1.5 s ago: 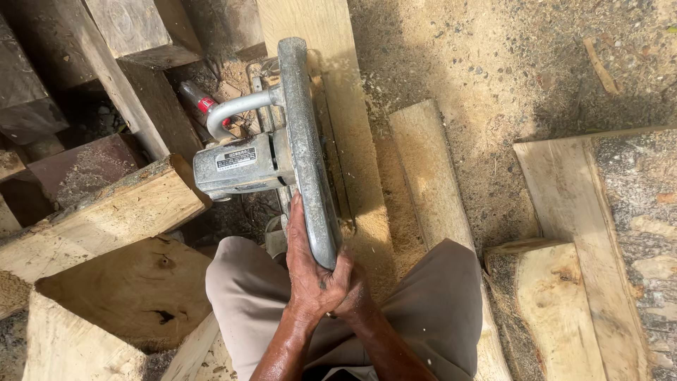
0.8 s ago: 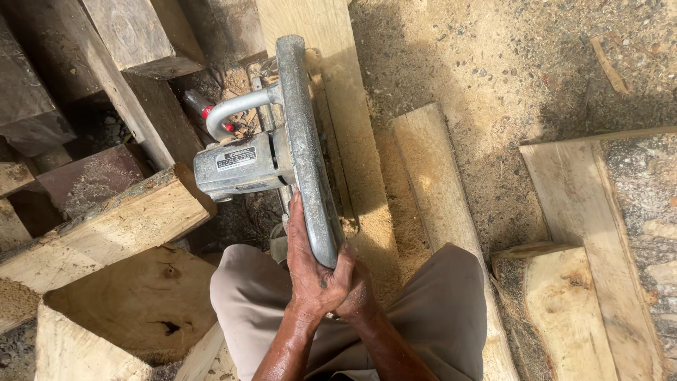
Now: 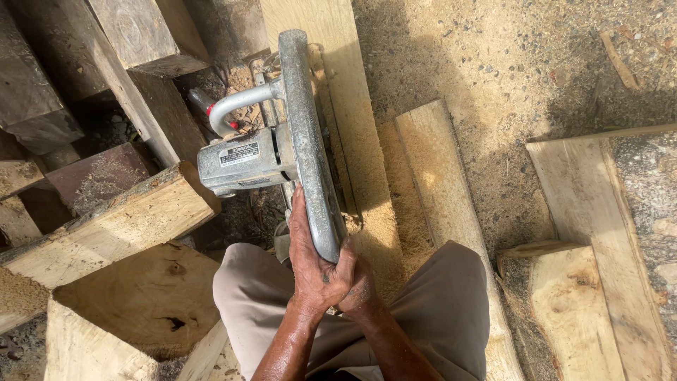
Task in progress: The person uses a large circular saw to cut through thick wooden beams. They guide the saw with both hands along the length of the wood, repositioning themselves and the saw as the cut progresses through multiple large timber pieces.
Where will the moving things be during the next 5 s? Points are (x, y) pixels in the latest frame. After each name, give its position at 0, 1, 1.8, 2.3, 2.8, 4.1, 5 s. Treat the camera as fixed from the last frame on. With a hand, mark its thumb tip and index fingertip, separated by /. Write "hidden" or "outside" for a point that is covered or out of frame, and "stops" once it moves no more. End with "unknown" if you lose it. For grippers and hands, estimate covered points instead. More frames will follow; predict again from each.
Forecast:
large grey circular saw: (287, 147) (283, 132) (279, 123) (278, 113) (279, 112) (272, 97) (262, 105)
left hand: (344, 242)/(296, 193) (339, 226)/(291, 175) (335, 214)/(287, 162) (333, 202)/(283, 149) (334, 200)/(283, 146) (330, 182)/(280, 124) (335, 177)/(282, 115)
right hand: (315, 266)/(321, 243) (312, 257)/(321, 236) (304, 243)/(316, 217) (307, 236)/(319, 214) (313, 233)/(320, 218) (304, 215)/(313, 192) (313, 209)/(320, 181)

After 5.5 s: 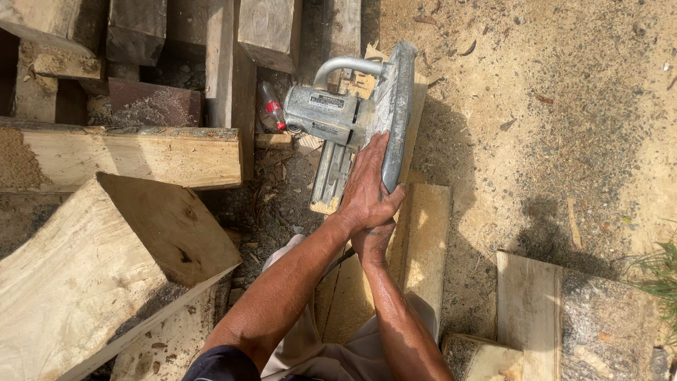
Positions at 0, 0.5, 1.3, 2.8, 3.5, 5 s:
large grey circular saw: (367, 119) (368, 111) (378, 95) (388, 79) (388, 74) (392, 65)
left hand: (399, 189)/(383, 131) (413, 186)/(385, 122) (406, 133)/(385, 87) (410, 113)/(392, 69) (410, 111)/(391, 67) (414, 99)/(397, 55)
right hand: (367, 212)/(380, 192) (378, 206)/(374, 193) (349, 210)/(359, 204) (355, 189)/(367, 183) (357, 184)/(368, 180) (361, 172)/(373, 169)

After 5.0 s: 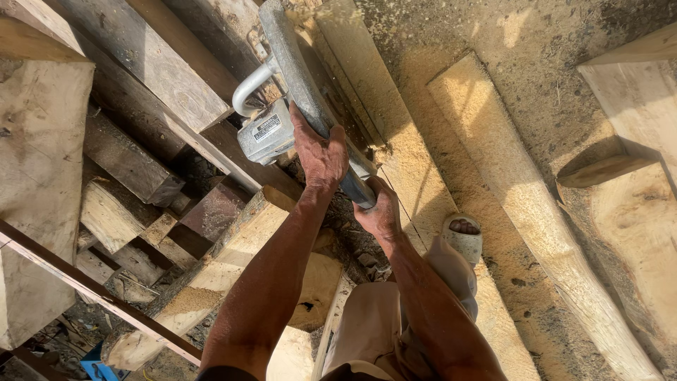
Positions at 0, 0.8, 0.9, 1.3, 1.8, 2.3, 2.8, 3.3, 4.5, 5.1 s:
large grey circular saw: (296, 105) (296, 104) (294, 101) (292, 95) (290, 96) (286, 91) (286, 88) (286, 83) (280, 79) (280, 74)
left hand: (336, 133)/(290, 99) (330, 130)/(285, 99) (329, 127)/(283, 95) (331, 122)/(286, 88) (328, 119)/(283, 84) (328, 117)/(281, 83) (324, 111)/(279, 76) (324, 109)/(276, 76) (319, 99)/(270, 68) (319, 100)/(271, 63)
right hand: (354, 196)/(360, 188) (354, 198)/(356, 184) (352, 195)/(354, 184) (351, 191)/(355, 176) (349, 188)/(353, 177) (350, 186)/(354, 176) (346, 183)/(350, 172) (345, 181)/(350, 169) (341, 177)/(346, 163) (342, 173)/(346, 166)

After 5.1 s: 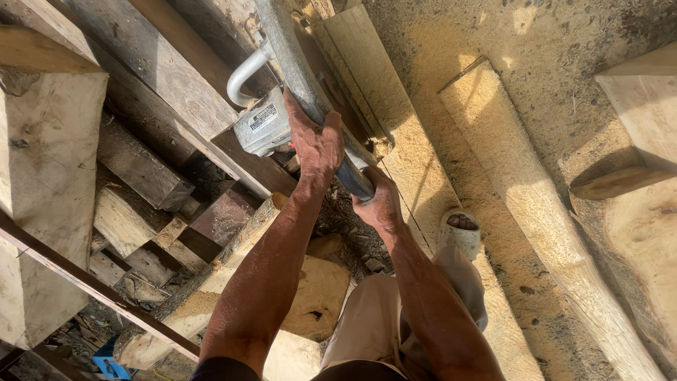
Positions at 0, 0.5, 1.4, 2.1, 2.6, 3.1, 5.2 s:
large grey circular saw: (293, 93) (289, 91) (284, 82) (275, 67) (256, 45) (255, 45) (318, 163)
left hand: (333, 121)/(285, 84) (329, 114)/(280, 80) (325, 107)/(274, 72) (311, 87)/(259, 54) (292, 64)/(243, 31) (292, 62)/(244, 26) unknown
right hand: (354, 189)/(358, 182) (351, 182)/(355, 175) (348, 177)/(352, 169) (336, 162)/(343, 155) (317, 146)/(327, 132) (305, 136)/(315, 114) (371, 211)/(379, 199)

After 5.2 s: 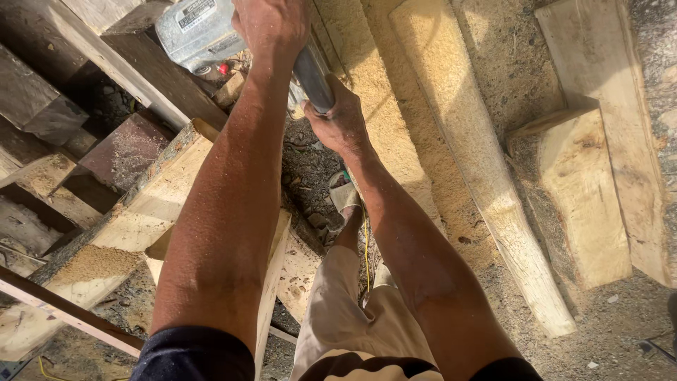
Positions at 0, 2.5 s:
large grey circular saw: (235, 21) (412, 348)
right hand: (305, 102)/(315, 87) (444, 369)/(443, 360)

